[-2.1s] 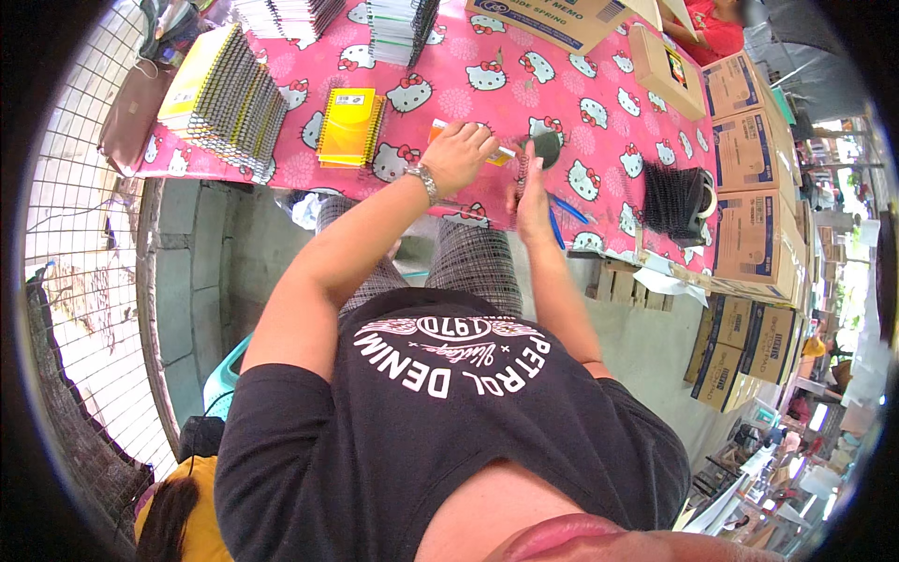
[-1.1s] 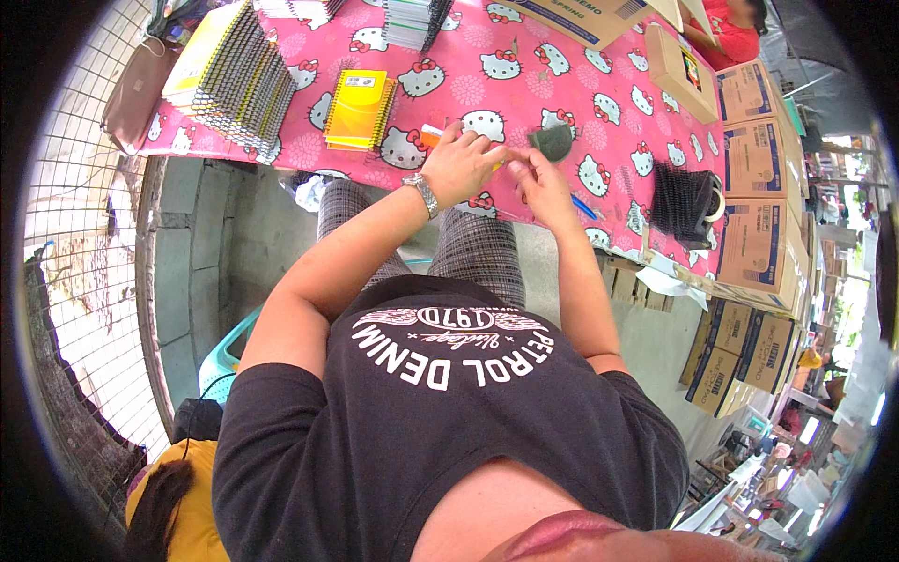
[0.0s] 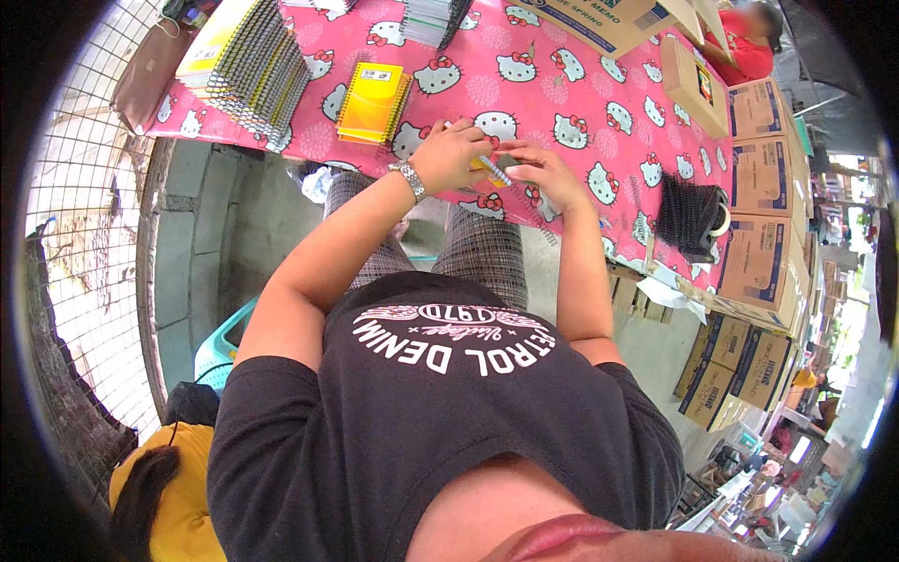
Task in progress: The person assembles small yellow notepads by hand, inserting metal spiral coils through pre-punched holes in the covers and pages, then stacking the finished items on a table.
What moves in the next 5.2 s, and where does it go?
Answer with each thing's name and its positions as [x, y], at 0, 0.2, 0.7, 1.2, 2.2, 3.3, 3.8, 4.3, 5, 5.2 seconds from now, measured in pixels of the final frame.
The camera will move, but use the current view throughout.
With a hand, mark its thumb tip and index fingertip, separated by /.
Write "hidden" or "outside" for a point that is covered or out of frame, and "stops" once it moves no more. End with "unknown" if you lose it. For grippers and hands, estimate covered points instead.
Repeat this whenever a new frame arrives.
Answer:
yellow spiral notepad: [482, 166] [485, 167] [487, 162] [487, 150] [481, 158] [477, 166] [479, 143] [482, 141] [364, 70] [387, 92]
dark green rubber pad: [511, 162] [513, 164] [523, 151] [523, 127] [506, 130] [489, 139] [542, 128] stops
blue-handled cutting pliers: [581, 215] [581, 215] [581, 215] [581, 215] [581, 215] [581, 215] [565, 213] [445, 168] [498, 185] [511, 190]
left hand: [482, 174]/[482, 154] [483, 176]/[486, 151] [470, 157]/[476, 138] [468, 139]/[467, 126] [460, 150]/[461, 129] [461, 155]/[459, 130] [449, 140]/[439, 133] [447, 146]/[444, 138] [396, 66]/[392, 52] [371, 90]/[362, 82]
right hand: [521, 175]/[502, 157] [523, 173]/[509, 152] [512, 156]/[499, 139] [511, 130]/[514, 115] [498, 134]/[513, 120] [478, 134]/[481, 131] [558, 219]/[586, 200] [454, 185]/[473, 151] [453, 127]/[466, 108] [414, 103]/[412, 103]

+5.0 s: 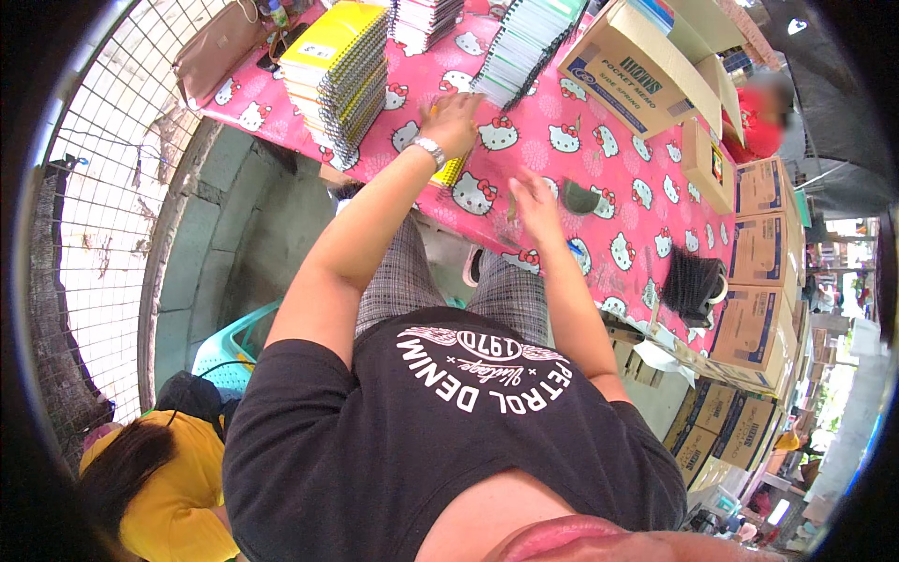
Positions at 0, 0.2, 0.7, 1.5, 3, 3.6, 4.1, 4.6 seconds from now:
yellow spiral notepad: [447, 115] [455, 139] [498, 38] outside [342, 16] stops
small stack of yellow notepads: [447, 160] [452, 149] [479, 52] [340, 3] hidden hidden hidden hidden
blue-handled cutting pliers: [551, 244] [560, 250] [560, 250] [560, 250] [508, 75] [389, 44] [381, 39] [393, 43]
left hand: [475, 119]/[473, 105] [440, 133]/[431, 124] [460, 43]/[442, 13] outside [339, 82]/[322, 90] [334, 76]/[317, 80] [330, 70]/[320, 75] [317, 75]/[322, 80]
right hand: [513, 186]/[524, 171] [481, 156]/[475, 155] [476, 49]/[502, 39] outside [485, 108]/[498, 86] [391, 78]/[386, 45] [383, 75]/[386, 43] [402, 63]/[391, 44]

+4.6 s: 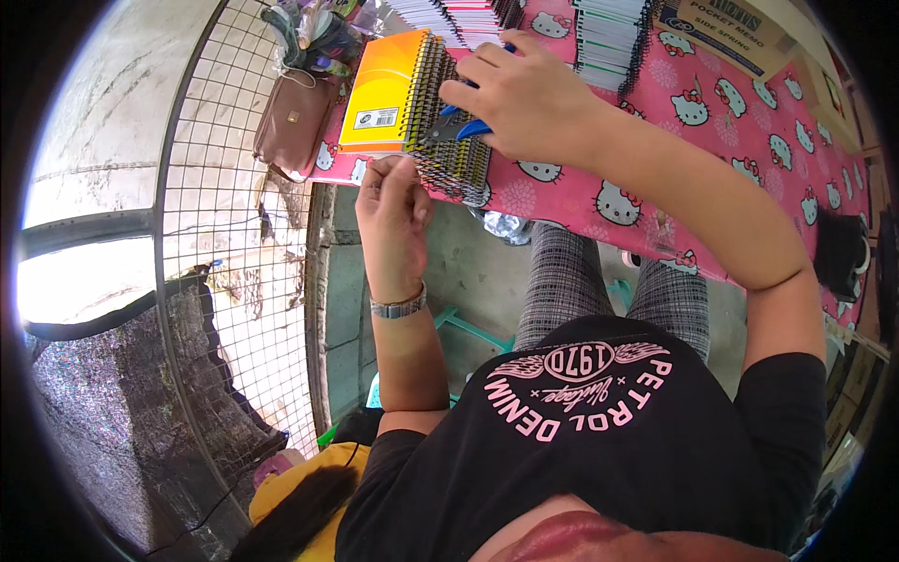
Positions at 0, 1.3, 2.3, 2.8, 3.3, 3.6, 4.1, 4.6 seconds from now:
blue-handled cutting pliers: [457, 126] [470, 133] [469, 147] [471, 151] [469, 159] [482, 158] stops
bunch of black coil offcuts: hidden hidden [408, 174] [413, 180] [411, 188] [420, 186] [423, 186] [426, 191]
left hand: [397, 160]/[405, 161] [422, 164]/[417, 165] [428, 168]/[429, 170] [435, 173]/[432, 173] [429, 178]/[428, 177] [440, 180]/[437, 178] [450, 179]/[441, 175] [449, 185]/[443, 180]
right hand: [482, 108]/[457, 92] [485, 128]/[470, 106] [497, 139]/[481, 122] [492, 139]/[481, 128] [496, 158]/[484, 141] [486, 138]/[482, 131] [494, 151]/[486, 138] [495, 155]/[487, 147]

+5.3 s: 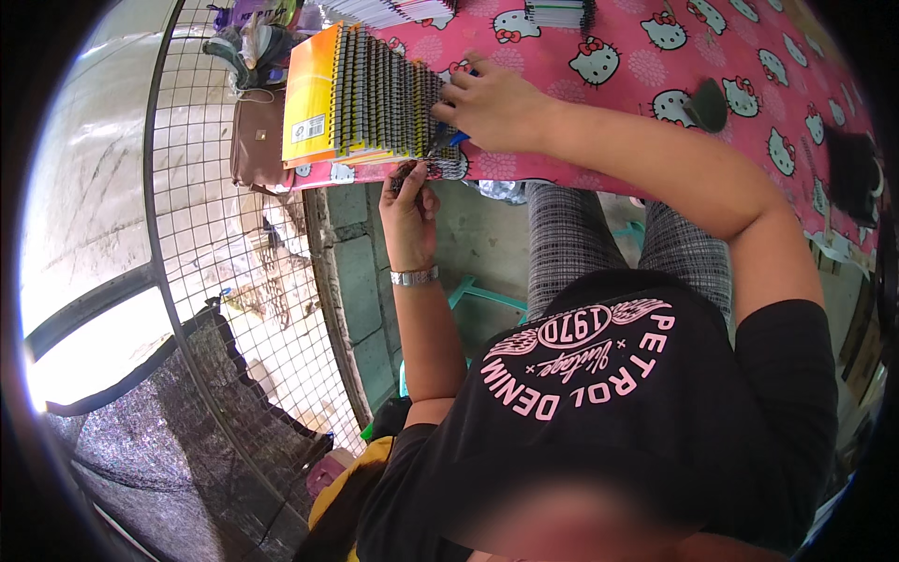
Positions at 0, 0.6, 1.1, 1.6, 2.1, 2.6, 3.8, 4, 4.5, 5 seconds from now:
blue-handled cutting pliers: [451, 140] [451, 140] [450, 148] [452, 146] [452, 149] [456, 151] [470, 144] [465, 154] [469, 150] [474, 148]
bunch of black coil offcuts: [402, 177] [409, 178] [410, 182] [413, 180] [416, 182] [418, 181] [422, 184] stops
left hand: [420, 168]/[414, 167] [433, 164]/[425, 166] [431, 167]/[422, 168] [430, 164]/[423, 170] [435, 168]/[430, 167] [439, 168]/[432, 166] [445, 171]/[431, 171] [453, 170]/[435, 168] stops
right hand: [455, 119]/[444, 110] [472, 128]/[463, 119] [466, 135]/[457, 125] [471, 132]/[461, 121] [473, 138]/[464, 130] [473, 141]/[469, 133] [476, 128]/[471, 122] [485, 144]/[483, 138] stops

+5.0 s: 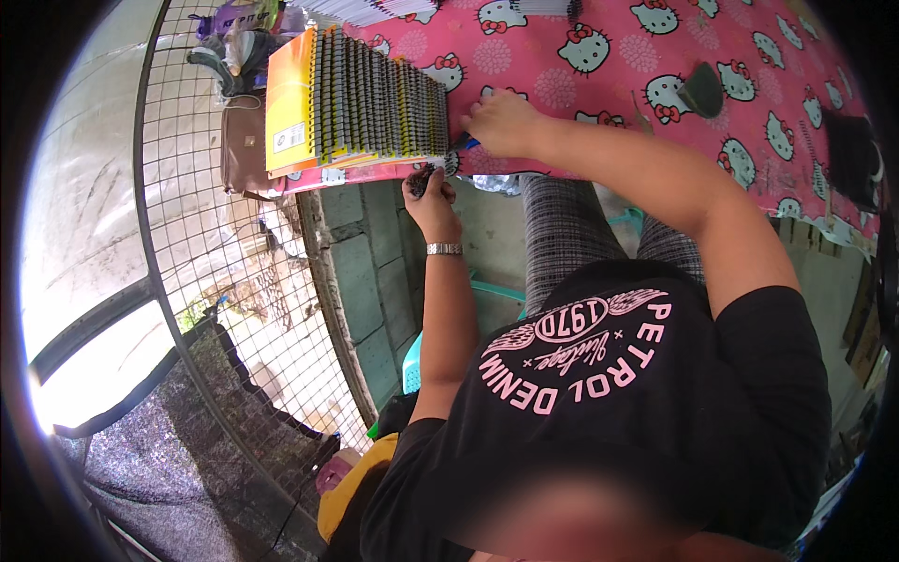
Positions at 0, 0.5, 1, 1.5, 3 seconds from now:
blue-handled cutting pliers: [465, 142] [468, 141] [487, 137] [503, 136] [381, 135]
left hand: [444, 167]/[426, 168] [454, 165]/[435, 166] [451, 180]/[435, 179] [459, 155]/[467, 149] [348, 111]/[326, 69]
right hand: [478, 131]/[479, 128] [478, 129]/[473, 122] [499, 135]/[489, 122] [512, 142]/[498, 118] [399, 159]/[380, 117]

